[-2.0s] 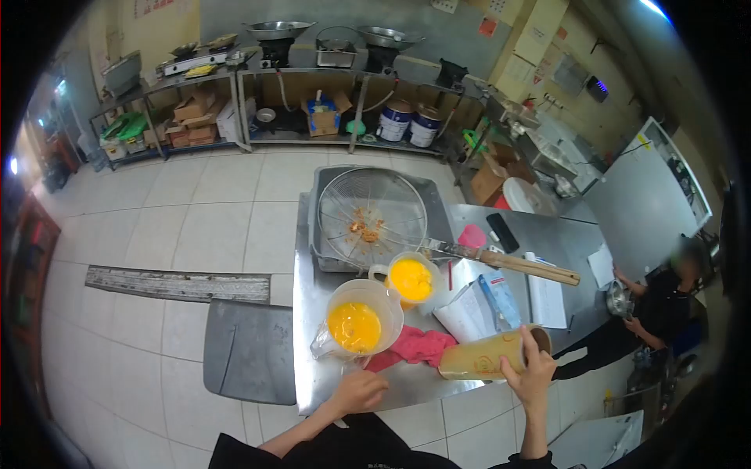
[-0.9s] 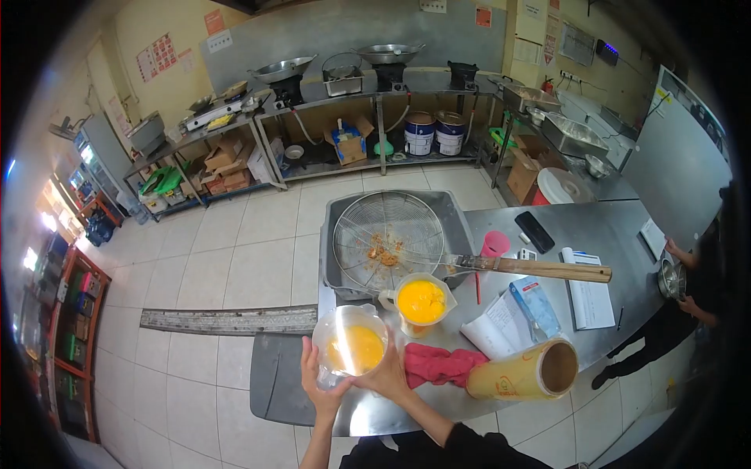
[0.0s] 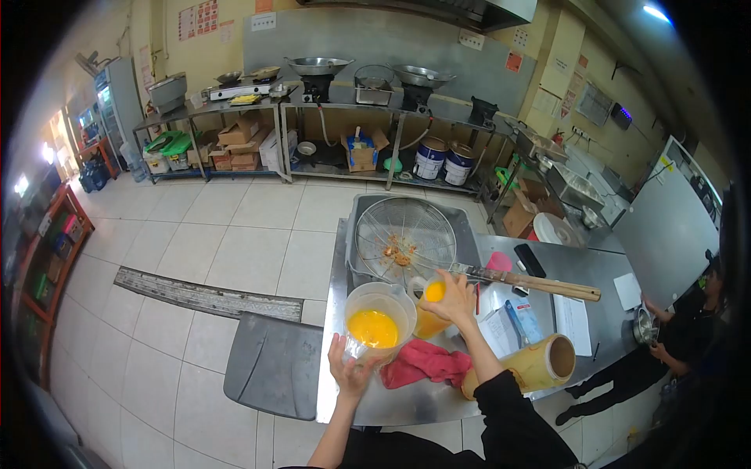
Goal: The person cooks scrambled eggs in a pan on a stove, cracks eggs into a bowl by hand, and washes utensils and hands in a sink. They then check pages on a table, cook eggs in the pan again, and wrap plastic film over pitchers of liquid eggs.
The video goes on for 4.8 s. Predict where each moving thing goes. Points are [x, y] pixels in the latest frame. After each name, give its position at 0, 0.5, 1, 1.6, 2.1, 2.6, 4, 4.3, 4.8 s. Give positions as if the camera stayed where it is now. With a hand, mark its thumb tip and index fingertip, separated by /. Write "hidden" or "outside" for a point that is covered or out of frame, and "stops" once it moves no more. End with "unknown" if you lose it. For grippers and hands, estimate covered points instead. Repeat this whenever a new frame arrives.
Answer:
roll of plastic wrap: [526, 367] [526, 367] [526, 367] [526, 367] [513, 377] [403, 415] [380, 421] [379, 420] [382, 412]
large clear pitcher of eggs: [378, 320] [380, 298] stops
small clear pitcher of eggs: [435, 301] [453, 329] [367, 391] [376, 384] [377, 370] stops
left hand: [379, 354]/[352, 353] [368, 331]/[342, 323] [353, 420]/[338, 368] [360, 402]/[336, 389] [377, 393]/[349, 388] [354, 431]/[344, 424] [436, 409]/[434, 397] [436, 404]/[433, 403] [422, 426]/[422, 416]
right hand: [424, 304]/[442, 268] [449, 338]/[471, 286] [364, 410]/[364, 358] [452, 418]/[474, 358] [516, 388]/[543, 391] [458, 378]/[455, 387] [446, 406]/[446, 397] [443, 407]/[445, 395] [444, 408]/[447, 407]

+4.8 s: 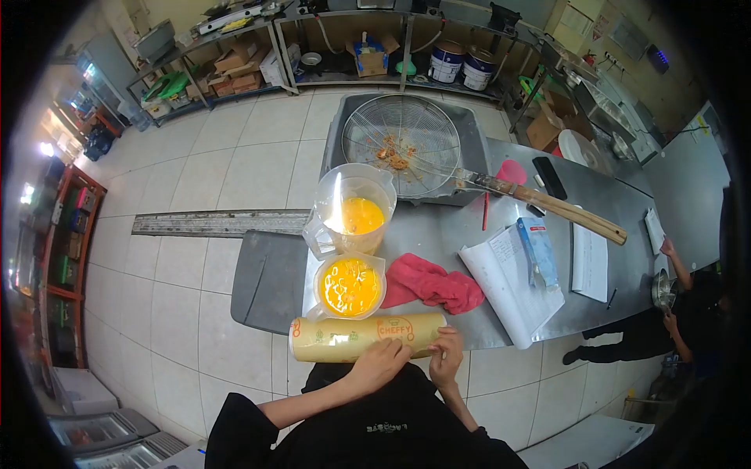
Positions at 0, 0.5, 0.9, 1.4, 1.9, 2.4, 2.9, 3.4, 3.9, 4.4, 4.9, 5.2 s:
roll of plastic wrap: [368, 337] [371, 340] [369, 336] [367, 332] [371, 362] [350, 340] stops
left hand: [403, 359]/[404, 348] [375, 360]/[382, 348] [361, 360]/[364, 345] [339, 370]/[335, 360] [319, 417]/[319, 408] [258, 271]/[264, 270] [289, 263]/[311, 269] [286, 271]/[309, 280] [310, 275]/[328, 287] [332, 285]/[335, 286] [292, 277]/[301, 270] [312, 265]/[345, 257]
right hand: [428, 341]/[431, 342] [445, 333]/[447, 335] [439, 319]/[444, 322] [438, 311]/[442, 312] [470, 344]/[475, 333] [416, 213]/[420, 208] [409, 232]/[394, 235] [414, 245]/[399, 250] [384, 261]/[377, 269] [398, 286]/[392, 277] [410, 247]/[402, 236] [389, 256]/[360, 259]

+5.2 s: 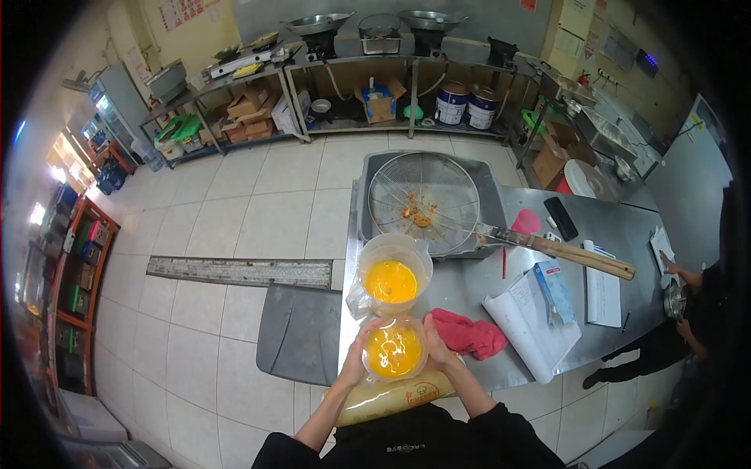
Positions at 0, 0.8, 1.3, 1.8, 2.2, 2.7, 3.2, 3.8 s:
roll of plastic wrap: [391, 395] [393, 390] [395, 385] [399, 389] [397, 403] [481, 468] [516, 293] [482, 255]
left hand: [356, 329]/[383, 319] [461, 382]/[480, 367] [446, 380]/[448, 373] [445, 392]/[448, 383] [438, 374]/[440, 367] [416, 372]/[421, 366] [352, 352]/[343, 329] [369, 354]/[357, 325]
right hand: [422, 315]/[394, 317] [441, 383]/[445, 355] [449, 376]/[453, 373] [472, 384]/[485, 357] [456, 398]/[474, 389] [523, 461]/[546, 455] [531, 289]/[533, 284] [431, 339]/[435, 306]

